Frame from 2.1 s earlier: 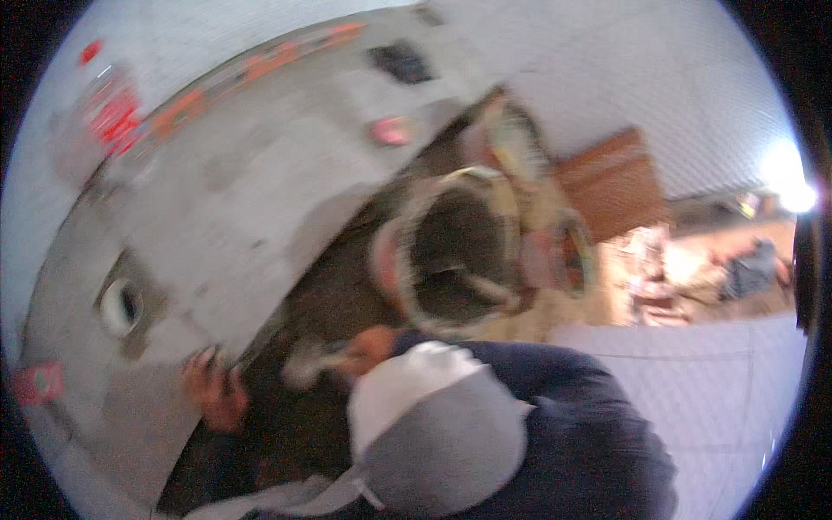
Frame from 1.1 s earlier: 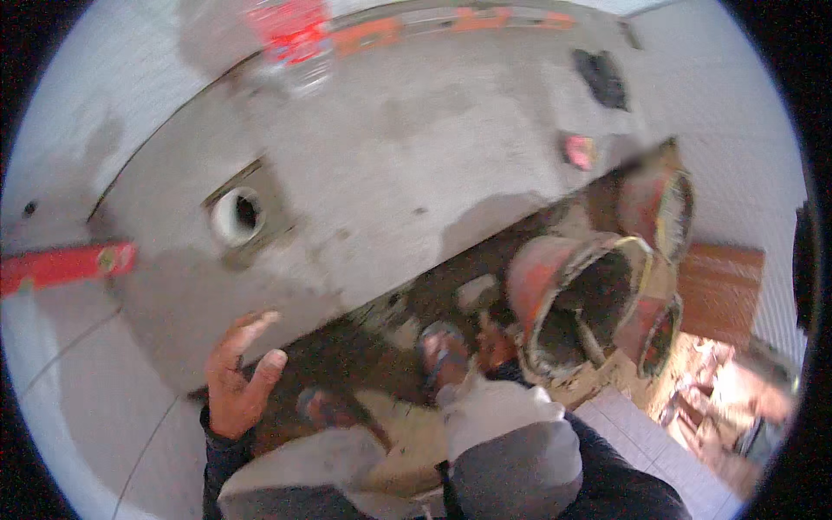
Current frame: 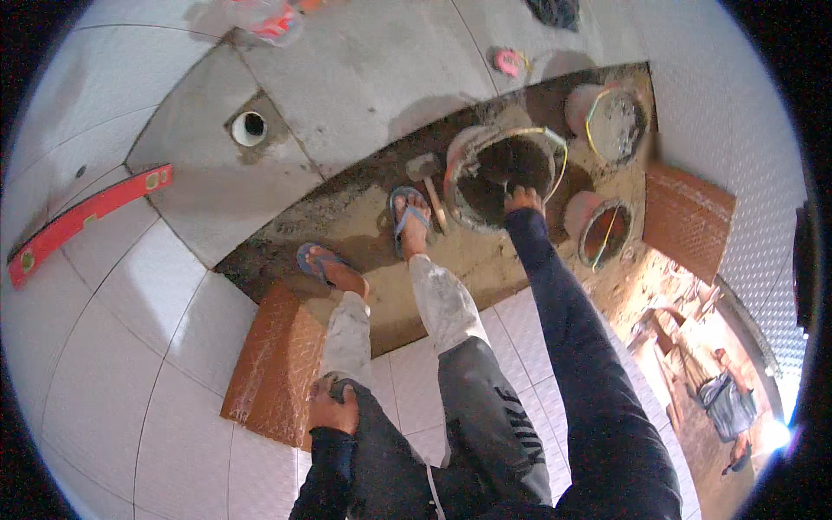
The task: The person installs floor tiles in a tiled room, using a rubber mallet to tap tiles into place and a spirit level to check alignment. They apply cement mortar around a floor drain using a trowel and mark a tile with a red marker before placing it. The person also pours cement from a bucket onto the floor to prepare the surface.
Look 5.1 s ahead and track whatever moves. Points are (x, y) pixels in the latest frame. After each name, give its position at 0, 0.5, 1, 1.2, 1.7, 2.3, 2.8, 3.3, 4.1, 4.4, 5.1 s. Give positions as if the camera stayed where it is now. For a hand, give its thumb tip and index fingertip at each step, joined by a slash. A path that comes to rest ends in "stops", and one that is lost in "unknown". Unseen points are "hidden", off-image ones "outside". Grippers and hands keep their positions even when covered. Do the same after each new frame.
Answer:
pointed metal trowel: (508, 182) (492, 180) (504, 201) (528, 224) (627, 194) (627, 152) (644, 143) (633, 158) (616, 143) (614, 159) (319, 100)
left hand: (347, 392)/(328, 377) (333, 379)/(320, 367) (341, 368)/(324, 355) (358, 359)/(341, 341) (375, 341)/(351, 320) (427, 367)/(401, 353) (426, 368)/(403, 356) (422, 368)/(396, 356) (398, 372)/(375, 362) (409, 352)/(385, 337) (431, 260)/(424, 255)
right hand: (509, 200)/(518, 190) (500, 200)/(506, 204) (504, 215)/(510, 217) (518, 259)/(527, 258) (621, 211)/(622, 214) (626, 157)/(625, 160) (640, 154)/(642, 161) (633, 166)/(637, 171) (619, 147)/(619, 154) (628, 175)/(624, 175) (353, 120)/(362, 111)

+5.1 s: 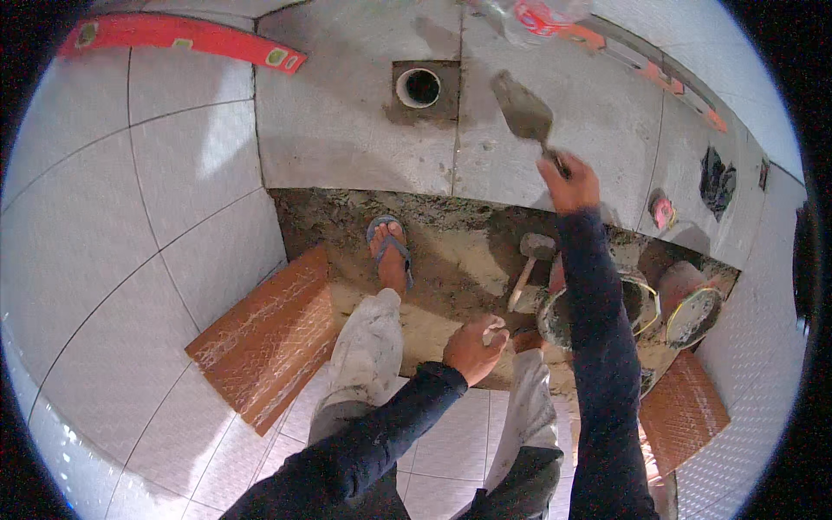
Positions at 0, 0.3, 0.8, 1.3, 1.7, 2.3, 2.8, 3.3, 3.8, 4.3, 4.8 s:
pointed metal trowel: (528, 114) (460, 54) (462, 69) (457, 54) (436, 50) (494, 87) (481, 133) (460, 129) (495, 105) (480, 114) (477, 140)
left hand: (506, 337)/(499, 325) (509, 326)/(505, 319) (512, 321)/(511, 316) (511, 321)/(511, 315) (507, 312)/(510, 313) (505, 316)/(508, 315) (502, 319)/(502, 317) (502, 329)/(500, 327) (504, 337)/(502, 337) (506, 333)/(507, 332) (506, 328)/(507, 329)
right hand: (543, 161)/(550, 158) (488, 88)/(494, 70) (487, 86)/(494, 79) (481, 69)/(491, 57) (465, 56)/(468, 46) (508, 112)/(520, 109) (494, 150)/(511, 153) (477, 163)/(487, 158) (504, 133)/(516, 136) (490, 136)/(509, 132) (485, 157)/(498, 154)

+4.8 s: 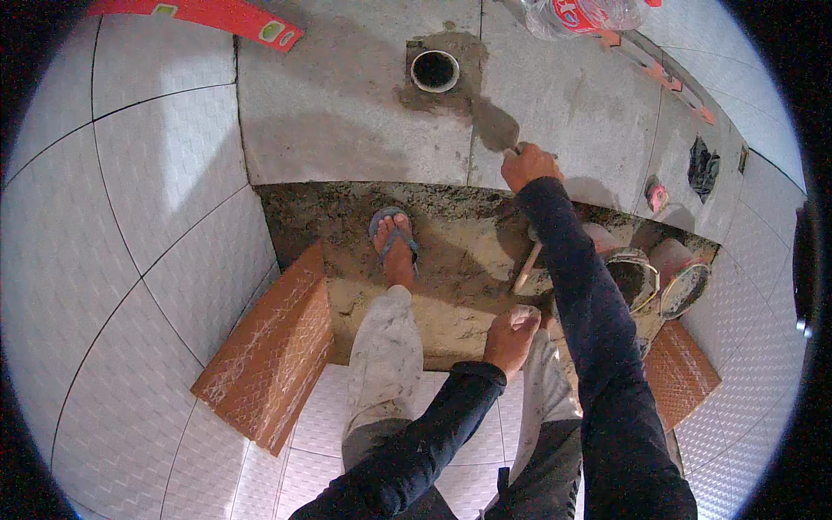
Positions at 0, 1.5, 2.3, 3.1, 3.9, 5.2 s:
pointed metal trowel: (495, 127) (470, 47) (514, 173) (678, 303) (654, 307) (666, 310)
left hand: (537, 315)/(534, 315) (535, 315)/(532, 315) (514, 317)/(514, 315) (470, 319)/(467, 315) (486, 320)/(482, 319) (513, 330)/(517, 326)
right hand: (506, 146)/(514, 142) (496, 57)/(502, 53) (518, 203)/(529, 200) (678, 318)/(678, 322) (644, 330)/(645, 326) (657, 332)/(651, 328)

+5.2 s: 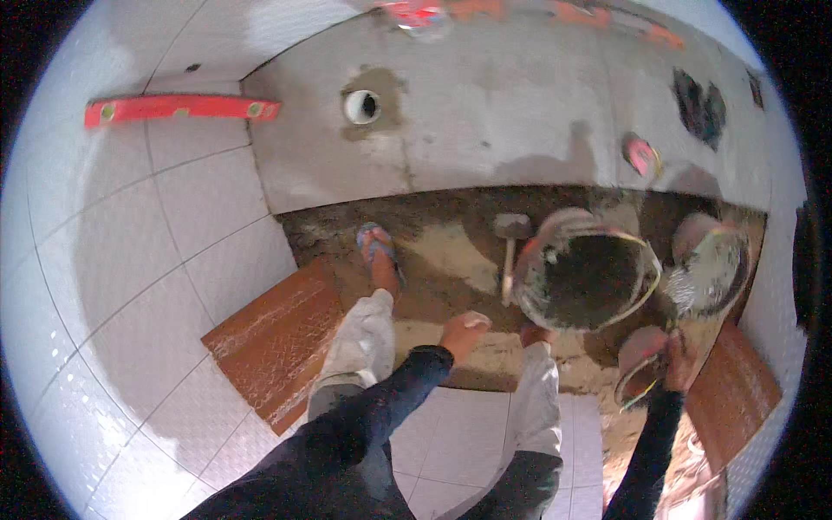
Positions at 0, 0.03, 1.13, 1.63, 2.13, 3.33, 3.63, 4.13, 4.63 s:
pointed metal trowel: (680, 296) (655, 285) (350, 61) (367, 49) (382, 48) (335, 117) (361, 134) (381, 136) (416, 120)
left hand: (480, 328)/(488, 324) (485, 326)/(491, 323) (437, 261)/(457, 268) (428, 253)/(448, 259) (430, 250)/(451, 256) (451, 290)/(465, 297) (427, 268)/(432, 266) (466, 307)/(465, 290) (474, 315)/(480, 318)
right hand: (668, 328)/(664, 324) (656, 320)/(653, 317) (364, 51)/(367, 41) (373, 37)/(376, 29) (395, 43)/(398, 35) (320, 145)/(327, 144) (354, 168)/(363, 166) (389, 166)/(403, 158) (420, 141)/(439, 138)

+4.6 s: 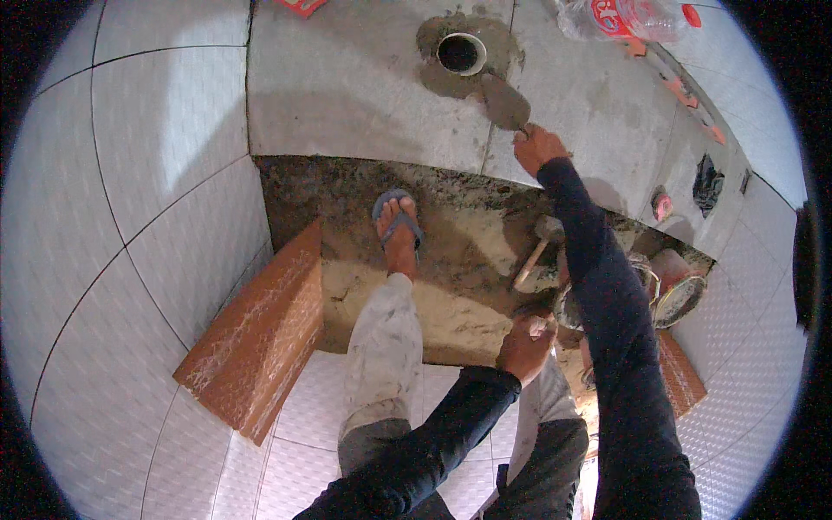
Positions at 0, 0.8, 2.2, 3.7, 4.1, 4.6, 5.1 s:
pointed metal trowel: (507, 105) (487, 79) (532, 74) (512, 45) (489, 10) (436, 20) (470, 23)
left hand: (551, 330)/(546, 329) (554, 327)/(548, 327) (551, 315)/(546, 318) (552, 314)/(546, 317) (556, 307)/(550, 310) (561, 299)/(554, 304) (556, 301)/(553, 303)
right hand: (512, 133)/(521, 134) (500, 125)/(510, 116) (551, 89)/(560, 90) (534, 75)/(542, 66) (508, 20)/(513, 10) (466, 35)/(473, 25) (493, 30)/(504, 24)

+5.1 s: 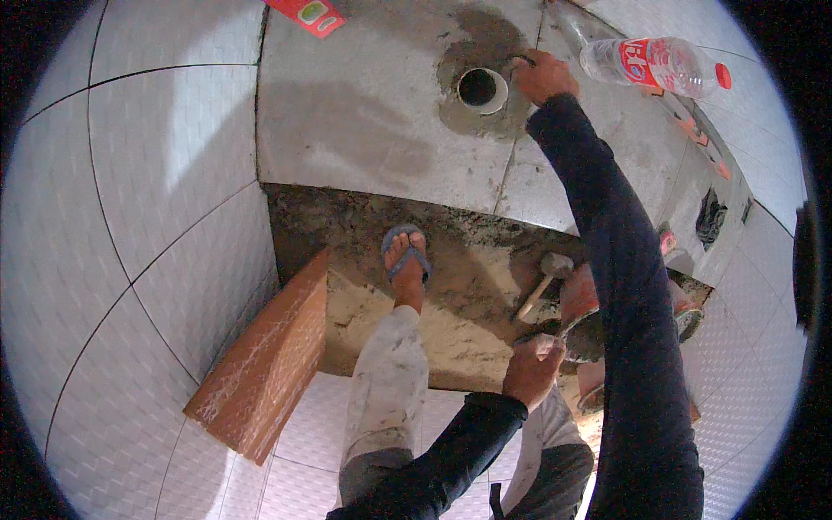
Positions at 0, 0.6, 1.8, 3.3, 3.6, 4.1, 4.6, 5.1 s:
pointed metal trowel: (491, 55) (524, 79) (530, 146) (673, 306) (686, 318) stops
large orange bucket of dark mortar with yellow handle: (582, 318) (582, 318) (582, 318) (582, 318) (582, 318) (616, 338) (646, 472) (622, 448)
left hand: (562, 344)/(558, 343) (557, 346)/(553, 345) (542, 372)/(538, 365) (501, 468)/(493, 452) (517, 452)/(503, 434) (514, 449)/(489, 433) (508, 454)/(491, 440) (498, 464)/(488, 440)
right hand: (514, 63)/(525, 56) (545, 107)/(553, 102) (519, 174)/(526, 178) (670, 315)/(675, 309) (649, 308)/(662, 293) (614, 387)/(608, 380) (624, 504)/(623, 498) (601, 459)/(595, 460)

